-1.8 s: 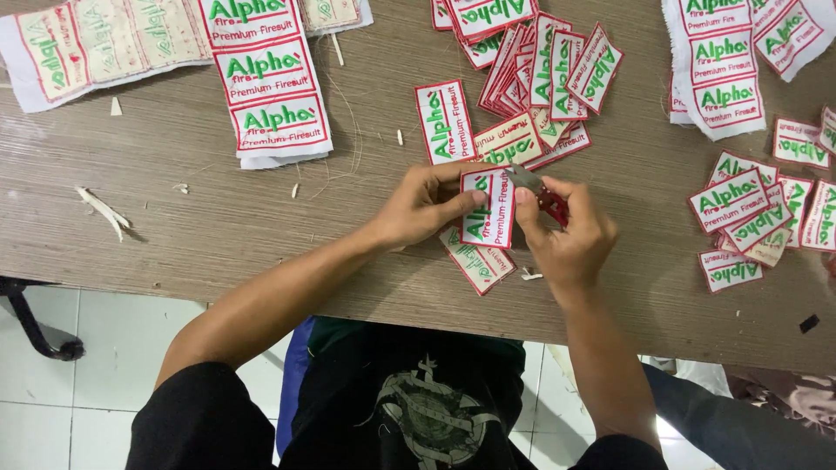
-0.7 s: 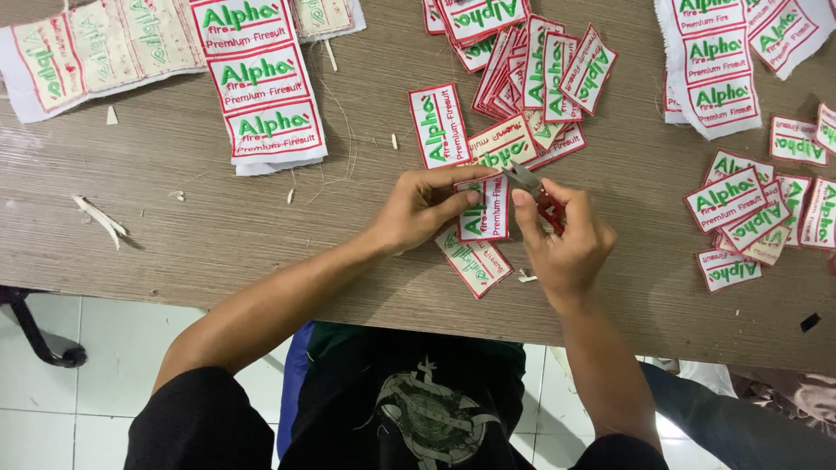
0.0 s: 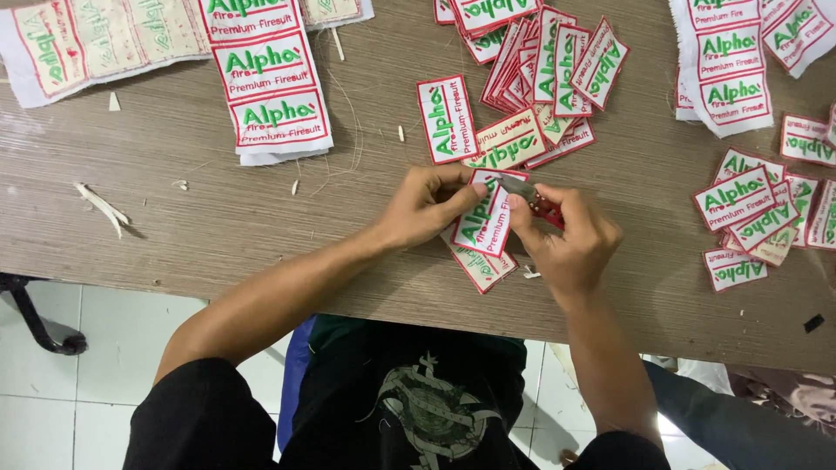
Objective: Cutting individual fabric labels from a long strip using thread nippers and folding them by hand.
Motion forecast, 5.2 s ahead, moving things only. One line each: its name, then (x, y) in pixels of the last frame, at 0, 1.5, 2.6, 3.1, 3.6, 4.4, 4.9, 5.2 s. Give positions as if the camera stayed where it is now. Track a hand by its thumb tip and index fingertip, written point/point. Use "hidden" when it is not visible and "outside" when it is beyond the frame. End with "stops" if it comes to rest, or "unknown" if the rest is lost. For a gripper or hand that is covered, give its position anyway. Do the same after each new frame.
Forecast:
red-bordered Alpha fabric label: (489, 211) (475, 166) (485, 170) (488, 174) (487, 184) stops
red-handled thread nippers: (534, 200) (506, 174) (507, 176) (510, 179) stops
left hand: (485, 192)/(490, 190) (456, 148)/(456, 135) (470, 151)/(470, 143) (476, 155)/(474, 148) (483, 158)/(483, 153) (482, 157)/(480, 147) (478, 161)/(478, 156) (478, 161)/(478, 159)
right hand: (515, 192)/(541, 188) (486, 173)/(513, 160) (490, 175)/(514, 167) (493, 174)/(516, 168) (499, 174)/(513, 173) stops

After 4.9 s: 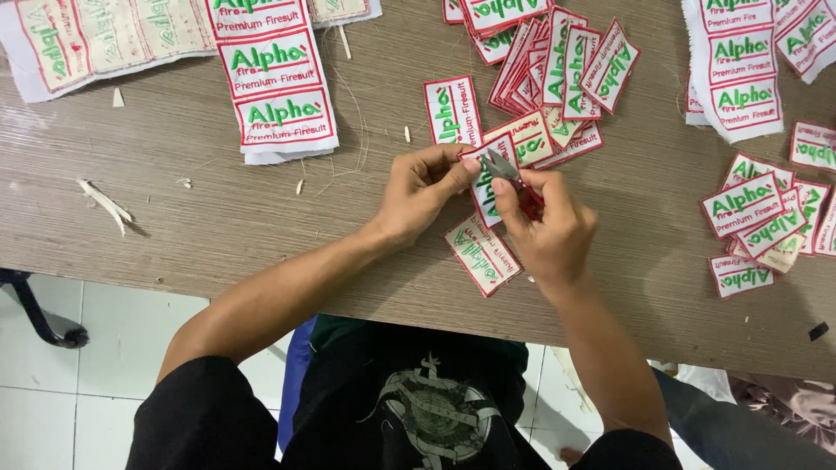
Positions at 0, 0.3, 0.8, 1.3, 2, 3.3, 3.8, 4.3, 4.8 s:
red-handled thread nippers: (517, 184) (521, 186) (522, 186) (526, 183) (523, 178) (526, 186) (536, 182) (522, 188) (545, 178)
left hand: (483, 163)/(483, 157) (484, 163)/(484, 161) (489, 165)/(491, 157) (483, 165)/(479, 125) (483, 167)/(478, 128) (479, 172)/(481, 137) (481, 170)/(480, 136) (482, 171)/(479, 141) (488, 175)/(487, 145)
right hand: (501, 180)/(522, 179) (505, 180)/(521, 182) (506, 181)/(521, 183) (511, 179)/(537, 176) (525, 164)/(514, 176) (506, 179)/(527, 180) (517, 178)/(535, 179) (503, 180)/(522, 183) (521, 175)/(536, 172)

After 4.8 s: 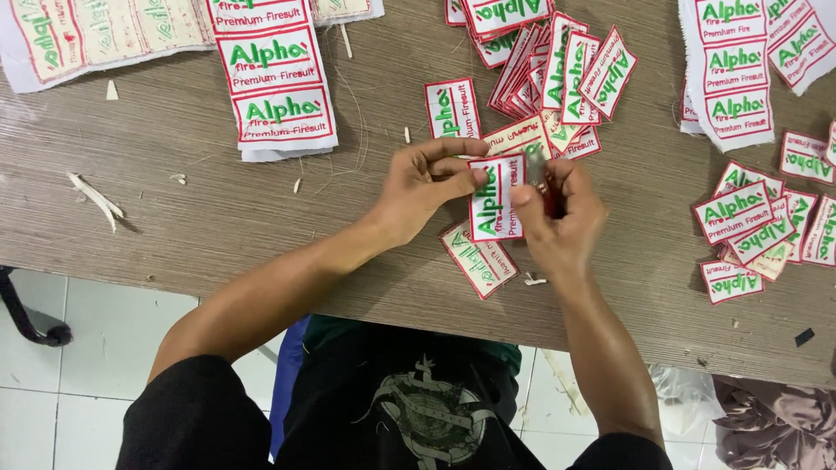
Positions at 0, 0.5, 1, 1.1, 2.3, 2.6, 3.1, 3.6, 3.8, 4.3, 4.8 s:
red-bordered Alpha fabric label: (496, 197) (486, 201) (485, 171) (488, 171) (480, 171) (484, 172) (492, 170) (490, 169) (495, 169) (490, 161) (509, 145)
red-handled thread nippers: (545, 181) (551, 185) (546, 174) (547, 175) (536, 194) (541, 186) (531, 196) (529, 196) (536, 197) (549, 190) (547, 188)
left hand: (489, 178)/(488, 148) (483, 164)/(489, 151) (493, 178)/(492, 161) (494, 177)/(493, 159) (485, 181)/(486, 161) (472, 187)/(486, 159) (476, 181)/(484, 132) (479, 181)/(483, 134) (477, 183)/(483, 137) (473, 168)/(479, 154) (480, 184)/(486, 184)
right hand: (521, 179)/(536, 176) (516, 171)/(514, 183) (526, 176)/(550, 160) (520, 175)/(547, 158) (511, 190)/(530, 183) (517, 188)/(541, 172) (507, 194)/(534, 185) (506, 195)/(528, 185) (518, 196)/(537, 185) (511, 195)/(520, 179) (526, 190)/(553, 174)

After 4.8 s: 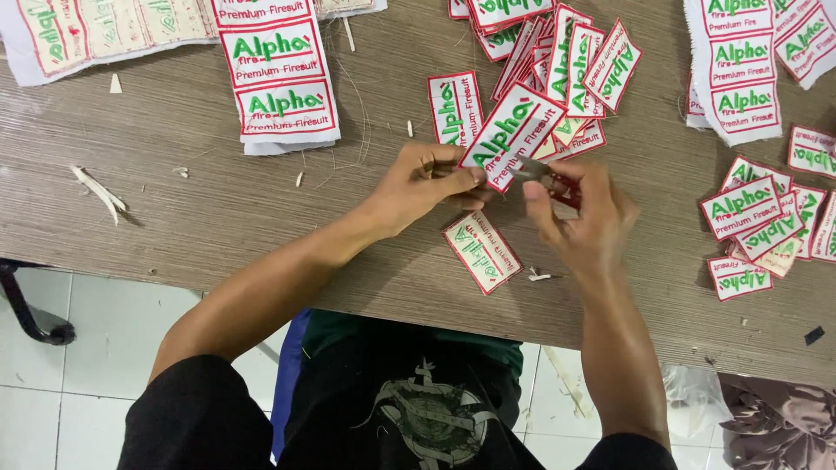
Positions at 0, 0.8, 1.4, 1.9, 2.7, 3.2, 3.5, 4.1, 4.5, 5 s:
red-bordered Alpha fabric label: (512, 137) (507, 139) (507, 144) (505, 140) (502, 152) (465, 153) (454, 150) stops
red-handled thread nippers: (551, 181) (533, 189) (540, 185) (532, 183) (534, 198) (551, 191) (613, 171) (534, 185) stops
left hand: (483, 176)/(489, 177) (483, 181)/(492, 175) (475, 168)/(482, 158) (479, 162)/(482, 154) (481, 180)/(475, 191) (493, 190)/(493, 165) (487, 182)/(485, 155) (487, 169)/(485, 146) (490, 177)/(487, 155) (490, 177)/(485, 156)
right hand: (530, 183)/(557, 167) (514, 183)/(533, 181) (528, 183)/(541, 178) (516, 181)/(541, 173) (511, 191)/(532, 191) (514, 192)/(524, 185) (589, 152)/(576, 166) (530, 176)/(517, 207) (529, 177)/(522, 209) (528, 177)/(523, 204)

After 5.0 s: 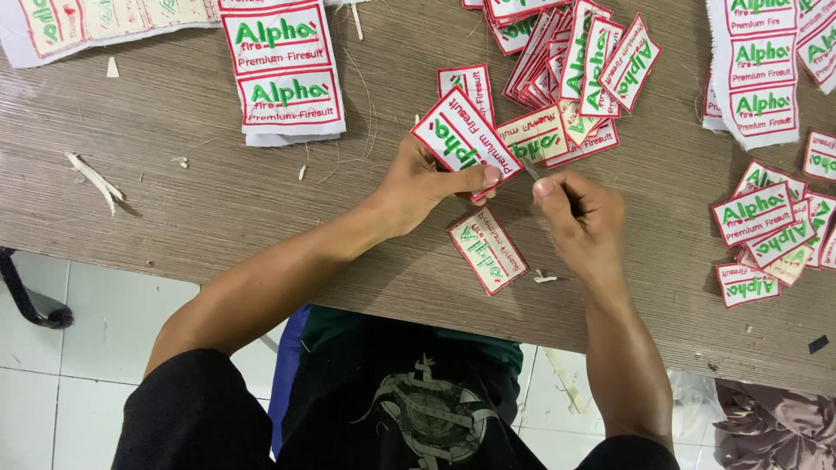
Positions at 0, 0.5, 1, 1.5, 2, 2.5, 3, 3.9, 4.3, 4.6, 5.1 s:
red-bordered Alpha fabric label: (466, 141) (466, 144) (468, 146) (458, 134) (462, 133) (507, 178) (523, 152) (541, 146) (542, 159) (544, 160) (542, 169)
red-handled thread nippers: (545, 187) (542, 187) (545, 189) (541, 189) (542, 193) (554, 194) (573, 172) (540, 178) (550, 175) (546, 183) (557, 182)
left hand: (501, 177)/(497, 153) (504, 178)/(499, 155) (504, 180)/(499, 156) (492, 170)/(490, 146) (490, 182)/(488, 148) (504, 214)/(505, 203) (498, 177)/(505, 153) (499, 168)/(500, 126) (491, 171)/(493, 121) (490, 171)/(493, 118) (494, 180)/(498, 126)
right hand: (541, 177)/(534, 205) (538, 180)/(535, 206) (541, 180)/(537, 210) (519, 189)/(548, 189) (524, 192)/(547, 193) (528, 185)/(534, 188) (540, 163)/(532, 190) (517, 186)/(551, 165) (529, 180)/(560, 160) (526, 182)/(556, 167) (534, 180)/(565, 163)

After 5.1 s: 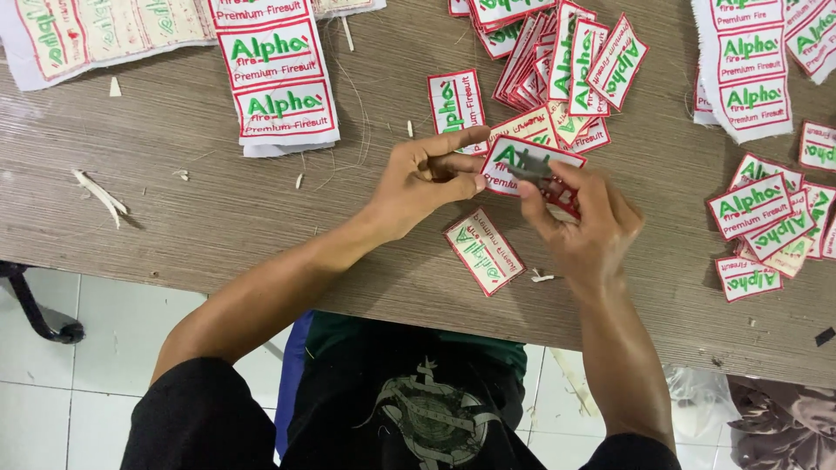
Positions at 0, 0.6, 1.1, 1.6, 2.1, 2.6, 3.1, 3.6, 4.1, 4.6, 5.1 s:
red-bordered Alpha fabric label: (532, 170) (532, 161) (536, 175) (533, 173) (530, 165) (533, 166) (529, 168) (538, 177) (533, 182) (522, 177) (518, 182)
red-handled thread nippers: (546, 181) (541, 188) (542, 183) (536, 194) (536, 192) (545, 193) (541, 192) (542, 193) (539, 197) (536, 197) (577, 176)
left hand: (484, 182)/(487, 129) (485, 178)/(486, 131) (490, 194)/(493, 146) (489, 192)/(492, 145) (487, 188)/(490, 142) (489, 191)/(490, 140) (492, 199)/(494, 145) (491, 195)/(495, 151) (487, 186)/(487, 136) (484, 182)/(483, 131) (485, 183)/(487, 142)
right hand: (524, 181)/(553, 162) (518, 185)/(550, 171) (523, 179)/(552, 165) (513, 189)/(539, 179) (515, 188)/(545, 179) (519, 190)/(552, 175) (521, 190)/(553, 180) (519, 190)/(549, 176) (514, 195)/(541, 179) (518, 194)/(536, 188) (550, 171)/(554, 174)

